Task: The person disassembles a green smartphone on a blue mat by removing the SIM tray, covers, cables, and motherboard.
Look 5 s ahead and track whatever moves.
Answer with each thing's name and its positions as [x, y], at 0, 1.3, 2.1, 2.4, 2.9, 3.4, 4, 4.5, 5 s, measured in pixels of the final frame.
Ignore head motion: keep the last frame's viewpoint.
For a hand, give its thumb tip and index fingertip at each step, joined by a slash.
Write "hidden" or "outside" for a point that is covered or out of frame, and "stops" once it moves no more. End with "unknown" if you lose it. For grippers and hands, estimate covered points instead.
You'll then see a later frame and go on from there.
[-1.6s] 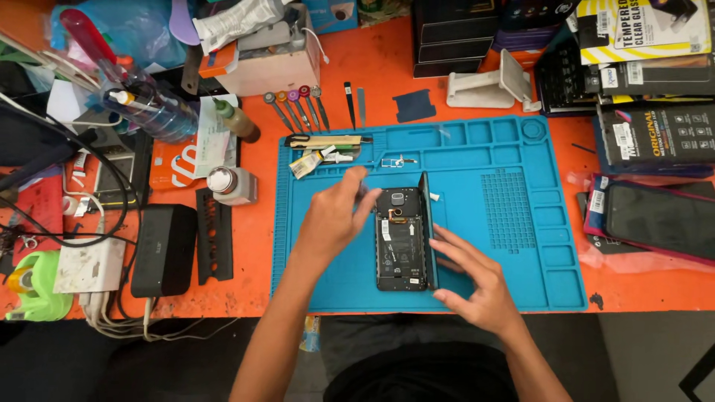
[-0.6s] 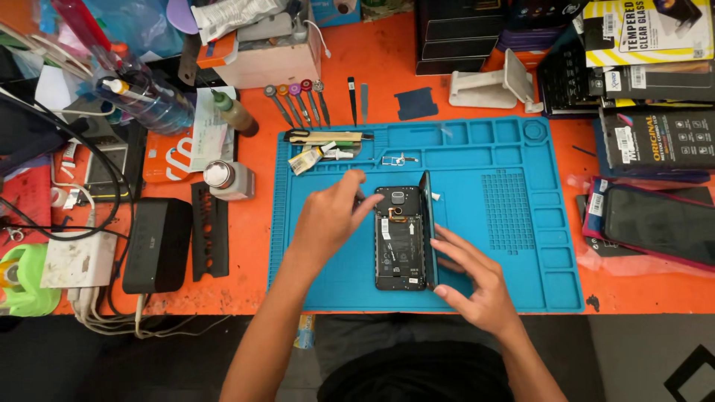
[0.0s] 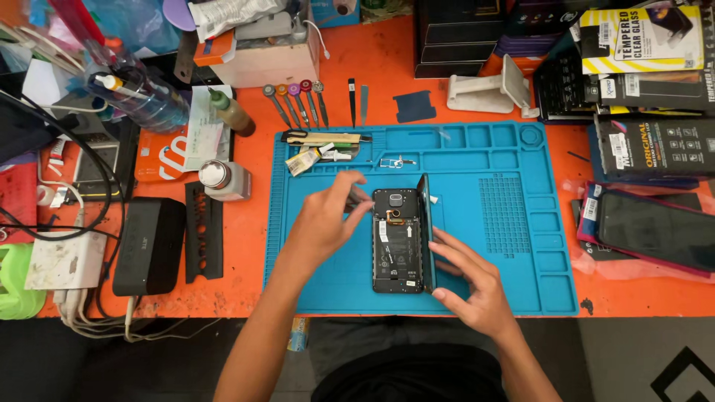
silver precision screwdriver: [357, 198] [329, 192] [367, 179] [362, 176] [376, 170] [371, 167] [364, 171] [350, 175] [345, 175]
left hand: [369, 209]/[366, 184] [341, 187]/[321, 174] [374, 178]/[366, 163] [375, 184]/[370, 167] [383, 179]/[381, 158] [385, 167]/[369, 160] [377, 178]/[367, 159] [367, 175]/[348, 157] [355, 173]/[340, 156]

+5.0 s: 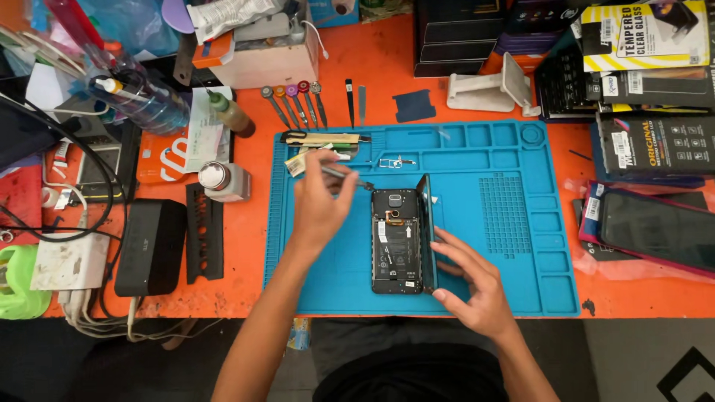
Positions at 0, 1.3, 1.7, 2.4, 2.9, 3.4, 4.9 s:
silver precision screwdriver: [343, 176] [373, 171] [367, 168] [365, 172] [373, 171] [389, 170] [397, 169]
left hand: [352, 174]/[337, 158] [377, 182]/[390, 154] [380, 180]/[375, 159] [379, 181]/[373, 160] [386, 172]/[375, 156] [401, 173]/[392, 157] [414, 174]/[397, 163]

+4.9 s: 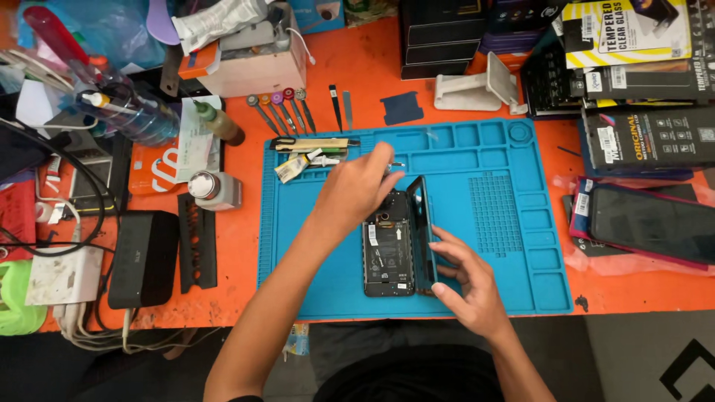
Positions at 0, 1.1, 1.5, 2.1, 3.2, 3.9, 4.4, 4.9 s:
silver precision screwdriver: [385, 172] [377, 174] [369, 172] [384, 184] [397, 186] [392, 178] [395, 187] [389, 184]
left hand: [402, 177]/[385, 166] [396, 177]/[385, 158] [377, 173]/[368, 156] [393, 191]/[387, 174] [402, 193]/[392, 178] [396, 187]/[392, 172] [391, 192]/[387, 186] [394, 197]/[390, 186]

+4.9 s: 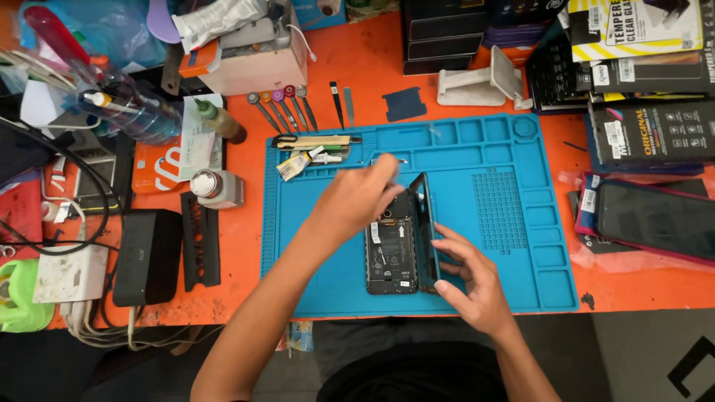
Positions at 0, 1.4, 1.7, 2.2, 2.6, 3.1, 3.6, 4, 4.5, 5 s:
silver precision screwdriver: [392, 181] [384, 183] [383, 186] [360, 195] [377, 202] [382, 204] [403, 209] [418, 202] [417, 204] [406, 203]
left hand: [397, 194]/[394, 183] [394, 197]/[393, 176] [396, 195]/[395, 176] [376, 194]/[362, 183] [393, 210]/[380, 197] [396, 209]/[385, 195] [401, 209]/[397, 203] [417, 207]/[402, 202] [403, 214]/[409, 207] [409, 212]/[414, 189]

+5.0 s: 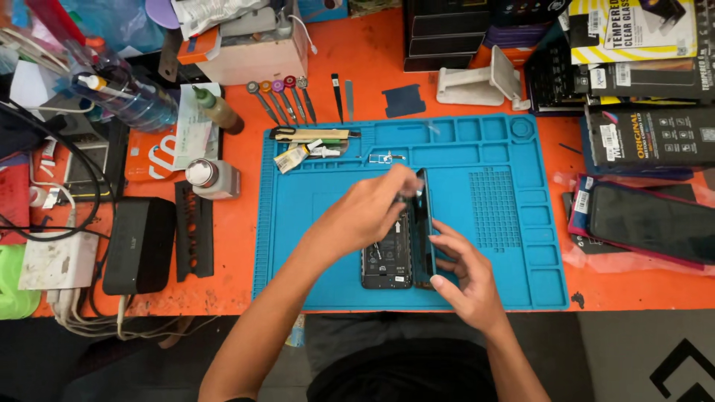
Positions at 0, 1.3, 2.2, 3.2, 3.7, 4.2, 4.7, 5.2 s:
silver precision screwdriver: [404, 197] [369, 189] hidden [333, 214] [341, 187] [341, 194] [343, 195] [350, 195]
left hand: [407, 206]/[413, 183] [392, 197]/[378, 174] [357, 218]/[351, 192] [342, 220]/[318, 215] [334, 206]/[334, 193] [338, 204]/[338, 195] [340, 205]/[340, 197] [345, 203]/[345, 197]
right hand: [433, 278]/[434, 241] [434, 275]/[432, 239] [433, 277]/[432, 241] [434, 278]/[433, 242] [438, 250]/[436, 231] [440, 228]/[442, 197] [437, 235]/[441, 208] [410, 229]/[410, 199]

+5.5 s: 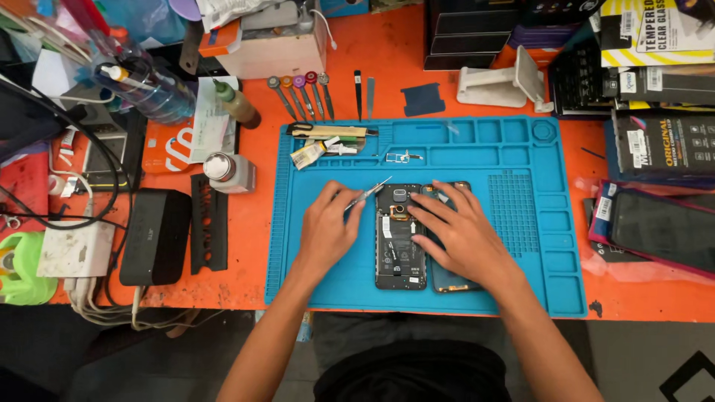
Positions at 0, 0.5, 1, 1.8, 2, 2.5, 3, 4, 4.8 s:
silver precision screwdriver: [368, 194] [369, 219] [385, 191] [397, 206] [398, 204] [408, 206] [388, 200] [402, 192] [368, 219]
green phone back cover: [454, 237] [457, 237] [458, 238] [473, 235] [474, 235] [483, 240] stops
left hand: [361, 205]/[361, 197] [361, 228]/[362, 224] [379, 200]/[377, 194] [388, 216]/[389, 209] [390, 213]/[390, 206] [399, 219]/[401, 212] [381, 212]/[381, 206] [397, 200]/[397, 192] [361, 230]/[362, 225]
right hand: [414, 238]/[409, 213] [419, 235]/[415, 211] [419, 235]/[417, 211] [432, 229]/[433, 210] [431, 233]/[432, 214] [442, 236]/[443, 219] [437, 238]/[435, 220] stops

